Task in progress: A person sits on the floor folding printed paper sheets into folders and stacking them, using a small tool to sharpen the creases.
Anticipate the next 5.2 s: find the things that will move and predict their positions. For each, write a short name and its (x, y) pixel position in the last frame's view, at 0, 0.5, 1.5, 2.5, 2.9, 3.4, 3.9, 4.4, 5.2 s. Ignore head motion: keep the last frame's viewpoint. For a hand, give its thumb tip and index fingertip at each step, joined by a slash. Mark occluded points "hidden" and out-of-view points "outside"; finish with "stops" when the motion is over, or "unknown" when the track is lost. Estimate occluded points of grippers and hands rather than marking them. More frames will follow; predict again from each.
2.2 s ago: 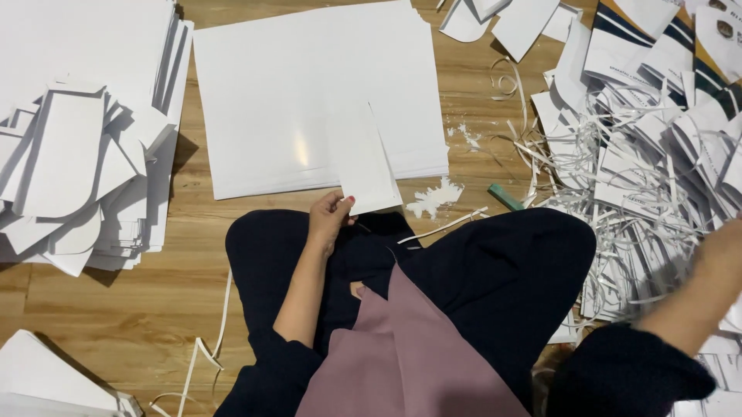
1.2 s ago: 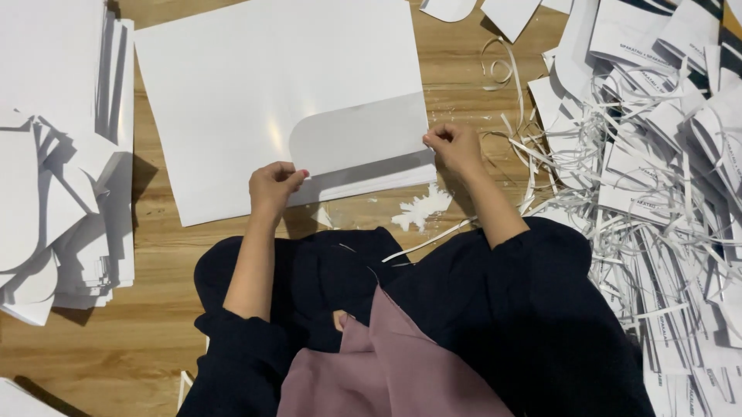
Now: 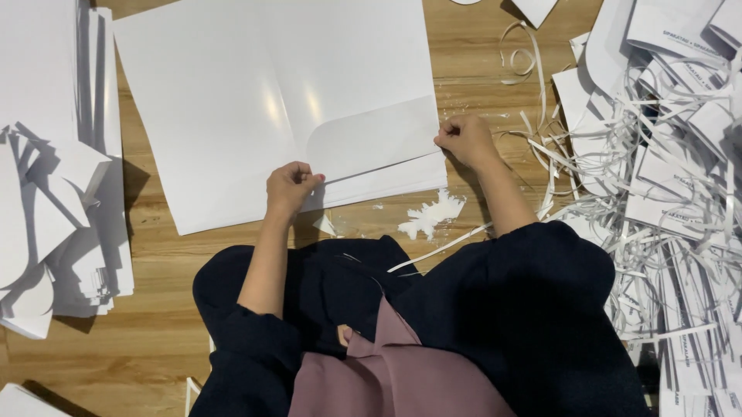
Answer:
white paper pocket flap: (373, 139) (375, 136) (373, 155) hidden hidden hidden hidden hidden hidden
printed folder sheet: (278, 102) (278, 102) (276, 95) (337, 53) (286, 94) (275, 85) (281, 82) (292, 71) (295, 75)
left hand: (319, 179)/(313, 179) (319, 177)/(312, 175) (363, 182)/(348, 150) (260, 144)/(314, 151) (278, 170)/(263, 172) (261, 169)/(251, 169) (260, 169)/(233, 141) (345, 179)/(339, 129) (349, 171)/(338, 123)
right hand: (439, 140)/(441, 138) (441, 143)/(443, 139) (387, 173)/(404, 129) (349, 144)/(388, 88) (342, 153)/(355, 108) (340, 149)/(352, 103) (342, 151)/(353, 105) (347, 141)/(366, 95) (366, 175)/(389, 142)

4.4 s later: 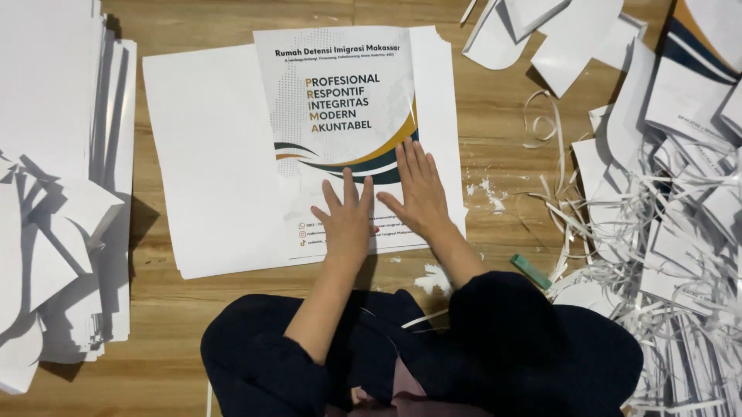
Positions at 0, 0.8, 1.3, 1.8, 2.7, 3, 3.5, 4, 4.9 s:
printed folder sheet: (343, 141) (350, 141) outside hidden hidden hidden hidden hidden hidden
white paper pocket flap: hidden hidden hidden hidden (366, 346) (378, 230) (352, 219) (346, 224) (364, 233)
left hand: (371, 230)/(368, 180) (374, 221)/(367, 172) (299, 266)/(272, 239) (87, 290)/(23, 272) (275, 340)/(292, 342) (336, 288)/(321, 250) (354, 255)/(354, 252) (355, 259)/(353, 254) (345, 267)/(349, 261)
right hand: (375, 192)/(396, 146) (392, 226)/(417, 193) outside (707, 288)/(731, 262) (446, 283)/(385, 301) (416, 264)/(417, 239) (364, 301)/(365, 297) (364, 298)/(365, 297) (686, 260)/outside

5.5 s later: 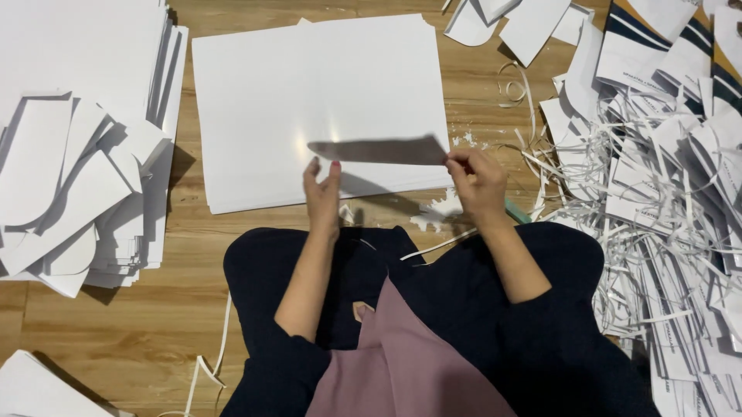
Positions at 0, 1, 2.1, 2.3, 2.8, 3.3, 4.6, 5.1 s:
white paper pocket flap: (380, 151) (384, 167) (384, 171) (384, 172) (384, 172) (385, 170) (404, 156) hidden
printed folder sheet: (319, 110) (319, 110) (319, 110) (319, 110) (319, 110) (319, 110) (332, 124) (290, 140)
left hand: (342, 160)/(329, 164) (337, 188)/(328, 191) (333, 193)/(328, 193) (334, 194)/(328, 195) (334, 194)/(329, 193) (337, 194)/(321, 180) (389, 195)/(379, 181) (215, 181)/(251, 189)
right hand: (446, 161)/(446, 160) (437, 179)/(440, 173) (438, 184)/(441, 180) (439, 186)/(442, 181) (438, 185)/(440, 181) (436, 184)/(444, 180) (420, 158)/(421, 145) (312, 208)/(319, 161)

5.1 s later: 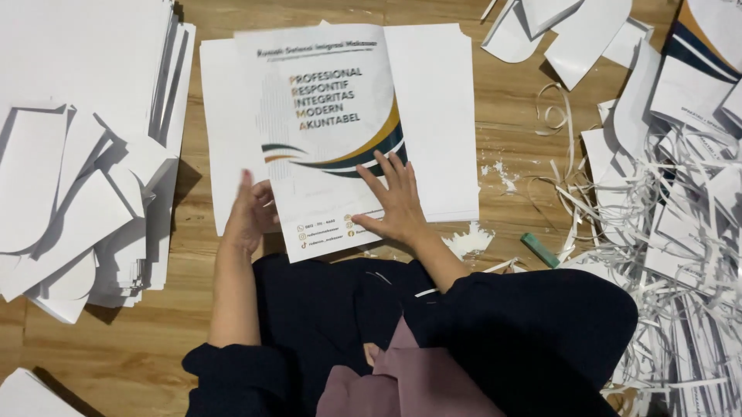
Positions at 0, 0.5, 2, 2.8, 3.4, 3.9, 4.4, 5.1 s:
white paper pocket flap: (72, 229) (72, 229) (122, 183) (398, 164) (381, 167) (375, 172) (376, 172) (392, 188)
left hand: (248, 181)/(283, 187) (327, 190)/(297, 148) (151, 176)/(146, 179) (383, 223)/(381, 225) (376, 218)/(375, 217) (376, 218)/(375, 219) stops
right hand: (350, 216)/(360, 164) (362, 175)/(374, 134) (701, 163)/(699, 149) (417, 189)/(429, 166) (385, 232)/(386, 229) (382, 232)/(386, 231) (387, 236)/(391, 231) outside

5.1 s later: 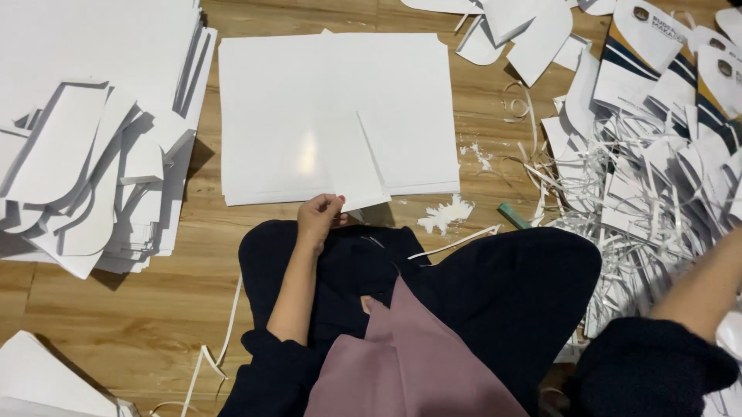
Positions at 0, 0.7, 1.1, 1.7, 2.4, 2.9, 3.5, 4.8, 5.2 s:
white paper pocket flap: (355, 160) (396, 152) (392, 167) (395, 171) (392, 173) (393, 176) (393, 172) (405, 149) hidden
printed folder sheet: (337, 116) (337, 116) (337, 116) (337, 116) (337, 116) (337, 116) (337, 116) (324, 121) (338, 92)
left hand: (342, 199)/(342, 204) (347, 182)/(341, 183) (348, 192)/(332, 194) (347, 194)/(340, 193) (344, 195)/(339, 189) (345, 198)/(338, 192) (336, 185)/(332, 162) (395, 180)/(374, 172) (265, 143)/(300, 157)
right hand: (696, 191)/(717, 187) (463, 161)/(466, 159) (448, 175)/(450, 174) (447, 184)/(450, 182) (445, 187)/(448, 185) (446, 190)/(448, 187) (443, 188)/(450, 187) (420, 159)/(430, 141) (330, 194)/(333, 168)

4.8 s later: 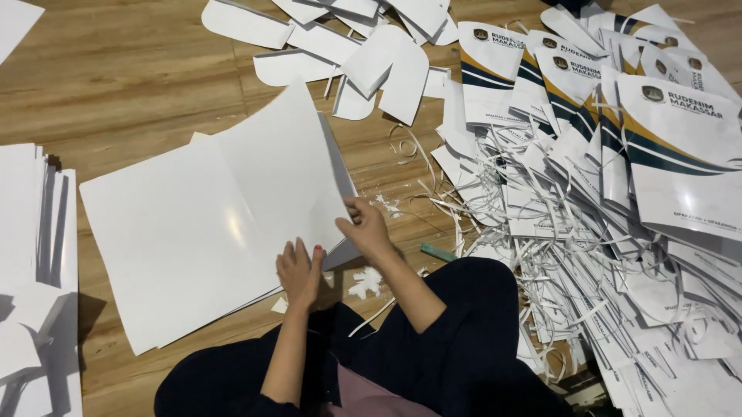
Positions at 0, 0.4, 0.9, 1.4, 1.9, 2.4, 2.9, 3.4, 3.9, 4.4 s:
printed folder sheet: (226, 214) (231, 184) (219, 232) (228, 220) (236, 215) (337, 137) hidden hidden hidden hidden
white paper pocket flap: (0, 352) (0, 352) (0, 352) (0, 352) (0, 352) (26, 323) (56, 289) (306, 265) (301, 201) (281, 232)
left hand: (319, 246)/(298, 242) (164, 260)/(213, 254) (248, 294)/(210, 259) (274, 278)/(255, 240) (283, 270)/(255, 231) (58, 372)/(55, 339) (76, 303)/(75, 304) (274, 253)/(244, 230) (311, 287)/(309, 285) (290, 282)/(293, 283)
right hand: (334, 223)/(340, 202) (244, 302)/(243, 269) (256, 280)/(250, 243) (232, 182)/(232, 152) (306, 257)/(323, 224) (415, 182)/(425, 167) (571, 216)/(583, 195) (325, 299)/(339, 296) (330, 243)/(338, 212) (301, 289)/(298, 288)

